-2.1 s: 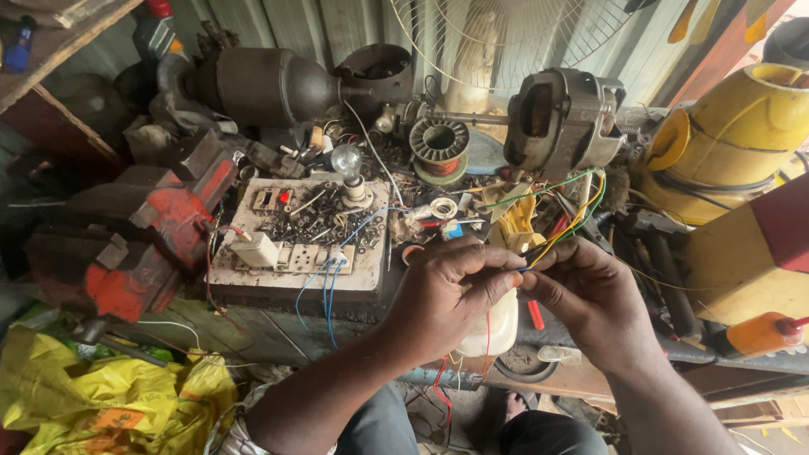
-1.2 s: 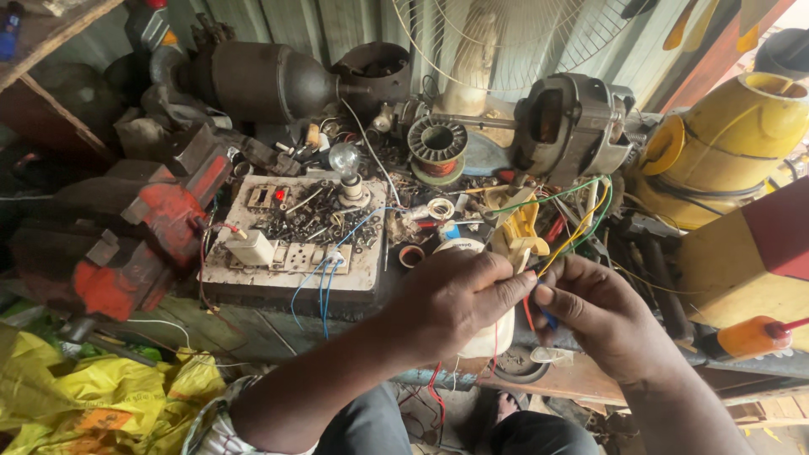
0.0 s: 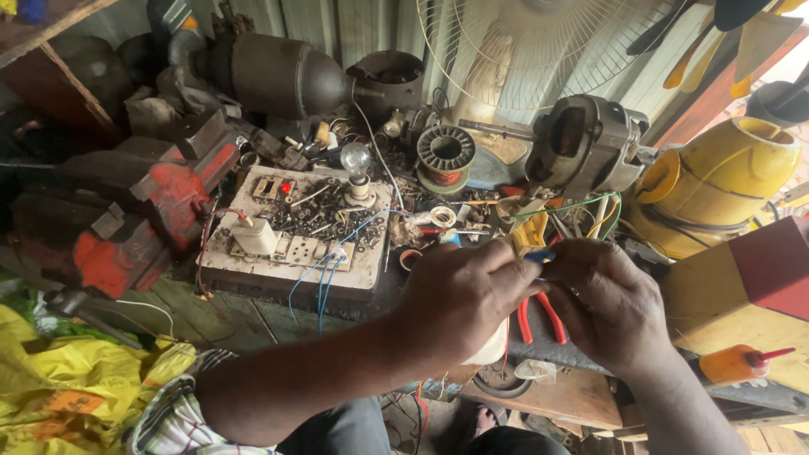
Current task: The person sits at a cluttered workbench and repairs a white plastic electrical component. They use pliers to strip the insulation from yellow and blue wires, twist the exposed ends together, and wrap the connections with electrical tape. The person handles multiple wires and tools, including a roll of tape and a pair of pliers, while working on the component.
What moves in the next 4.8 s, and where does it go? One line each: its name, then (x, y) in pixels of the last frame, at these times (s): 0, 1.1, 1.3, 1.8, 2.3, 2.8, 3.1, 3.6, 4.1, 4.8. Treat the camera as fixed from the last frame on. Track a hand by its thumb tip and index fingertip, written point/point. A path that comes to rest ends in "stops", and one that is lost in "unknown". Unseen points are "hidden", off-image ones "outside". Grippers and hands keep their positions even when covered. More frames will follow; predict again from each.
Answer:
blue electrical tape strip: (538, 255) (573, 315) (587, 300) (559, 245) (550, 268) (554, 296) (547, 291) (579, 305) (574, 246) (552, 274)
yellow spliced fan wire: (594, 230) (547, 277) (551, 277) (550, 260) (563, 264) (562, 268) (558, 264) (554, 280) (557, 267) (560, 258)
left hand: (534, 297)/(529, 269) (533, 303)/(537, 285) (542, 296)/(534, 278) (547, 293)/(557, 269) (538, 285)/(524, 271) (536, 282)/(529, 271) (539, 279)/(533, 271) (543, 294)/(544, 277) (534, 295)/(548, 274) (541, 279)/(536, 264)
right hand: (547, 285)/(549, 268) (565, 298)/(570, 284) (570, 283)/(573, 274) (571, 251)/(570, 238) (571, 279)/(576, 231) (566, 284)/(581, 261) (566, 274)/(571, 260) (569, 294)/(583, 281) (572, 265)/(569, 246) (568, 253)/(571, 240)

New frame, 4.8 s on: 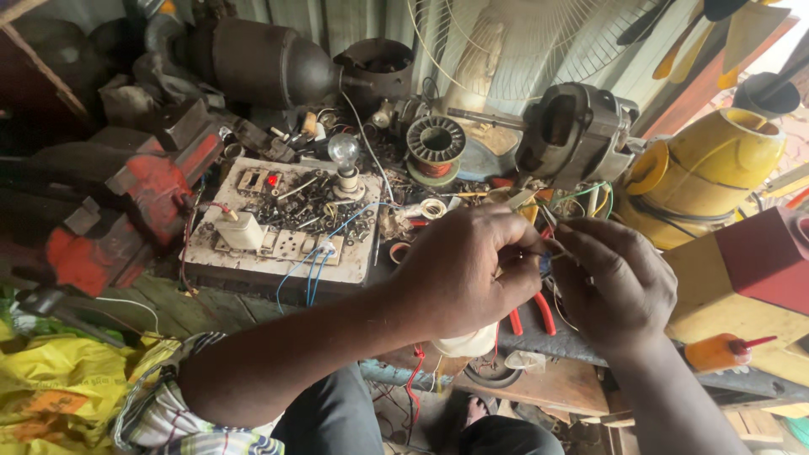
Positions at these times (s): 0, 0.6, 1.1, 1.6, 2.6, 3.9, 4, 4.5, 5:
blue electrical tape strip: (545, 264) (538, 275) hidden hidden (560, 276) (567, 276) (565, 278) (556, 283) (556, 280)
yellow spliced fan wire: (554, 248) (548, 248) hidden hidden (574, 260) (574, 263) (569, 264) (584, 259) (561, 267)
right hand: (561, 243)/(565, 230) (567, 256)/(579, 239) unknown

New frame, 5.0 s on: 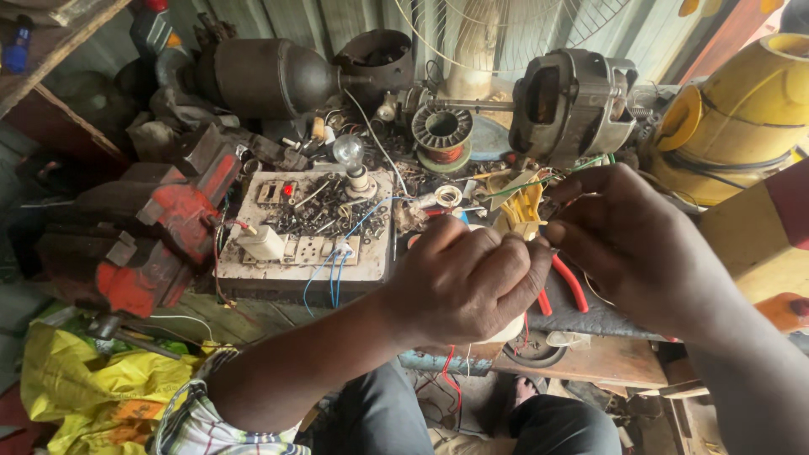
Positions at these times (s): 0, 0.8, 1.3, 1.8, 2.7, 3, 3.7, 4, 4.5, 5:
yellow spliced fan wire: (546, 243) (564, 229) (563, 226) (553, 252) (551, 243) (542, 238) (544, 249) (548, 249) (566, 236) (568, 240)
left hand: (522, 254)/(540, 238) (529, 260)/(532, 245) (529, 258)/(532, 248) (533, 268)/(536, 249) (534, 258)/(527, 241) (527, 265)/(535, 249) (527, 287)/(538, 249) (528, 283)/(538, 248) (533, 273)/(531, 257) (531, 295)/(543, 264)
right hand: (560, 236)/(556, 198) (549, 263)/(552, 262) (545, 264)/(548, 260) (569, 246)/(577, 233) (566, 246)/(570, 237) (555, 249)/(549, 241) (559, 257)/(558, 249) (559, 245)/(561, 249) (570, 285)/(561, 269) (553, 266)/(538, 275)

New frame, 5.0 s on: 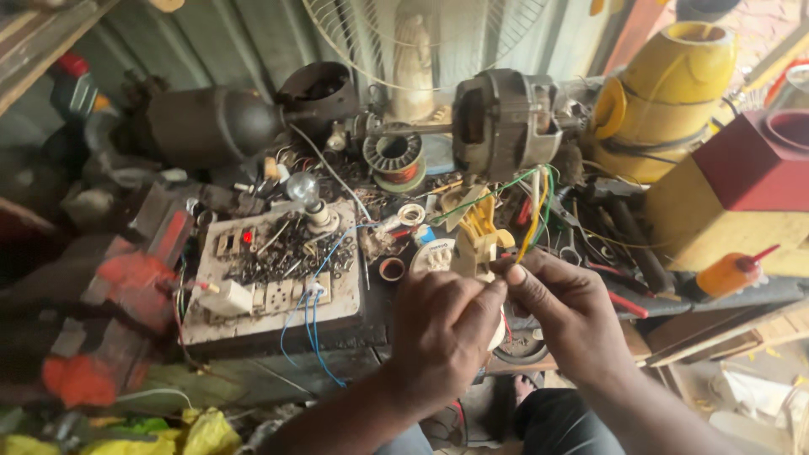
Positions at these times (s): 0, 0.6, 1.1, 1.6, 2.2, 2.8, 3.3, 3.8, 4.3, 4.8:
yellow spliced fan wire: (523, 250) (529, 254) (523, 274) stops
thin blue wire: (316, 272) (316, 272) (316, 272) (316, 272) (309, 303) (309, 360) (469, 432) (472, 437) (475, 436) (465, 418)
left hand: (497, 310)/(503, 280) (480, 357)/(452, 312) (430, 433)/(423, 422) (319, 356)/(311, 356) (286, 375)/(277, 375) (397, 425)/(389, 419) outside (457, 424)/(463, 414) (460, 429)/(463, 425) (418, 400)/(417, 394)
right hand: (514, 275)/(503, 285) (518, 273)/(502, 267) (581, 374)/(581, 368) (544, 452)/(549, 443) outside outside outside outside outside outside

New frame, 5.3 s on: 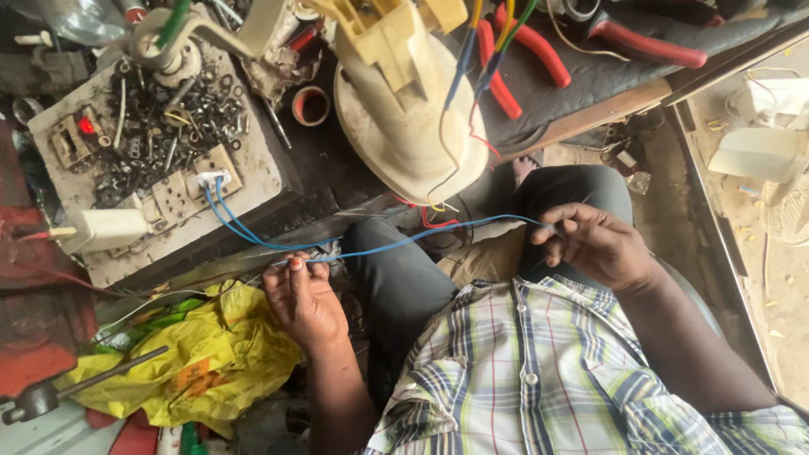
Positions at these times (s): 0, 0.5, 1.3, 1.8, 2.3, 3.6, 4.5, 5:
thin blue wire: (430, 233) (433, 249) (463, 300) (444, 286) (437, 278) (447, 283) (464, 264) hidden
metal scissors: hidden hidden hidden hidden hidden outside (571, 256) (519, 266)
left hand: (294, 265)/(289, 264) (329, 261)/(321, 258) (375, 260)/(368, 255) (394, 262)/(389, 257) (421, 262)/(418, 256) (441, 260)/(437, 259) (465, 270)/(457, 267) (484, 284)/(475, 274)
right hand: (571, 227)/(548, 220) (554, 247)/(548, 228) (549, 237)/(551, 223) (548, 226)/(555, 194) outside (738, 97)/(747, 99) (556, 318)/(573, 261) (522, 319)/(536, 258)

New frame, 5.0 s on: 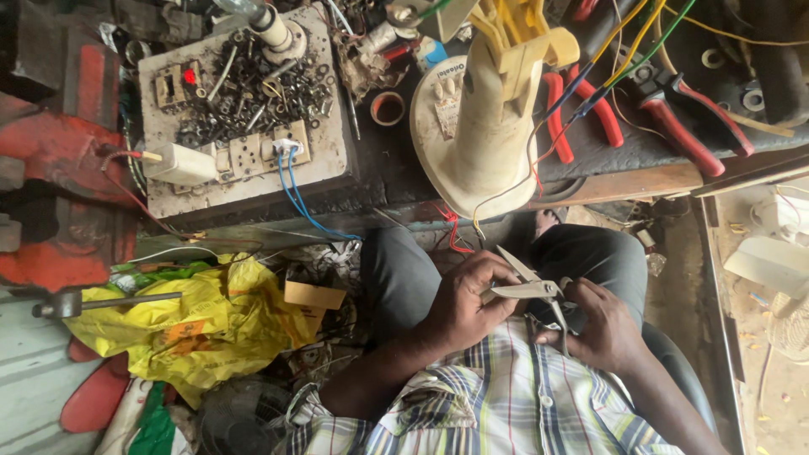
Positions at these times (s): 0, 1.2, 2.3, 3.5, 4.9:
right hand: (539, 340)/(563, 286) (542, 311)/(563, 291) (558, 311)/(567, 297) (555, 301)/(575, 301) (560, 296)/(578, 301)

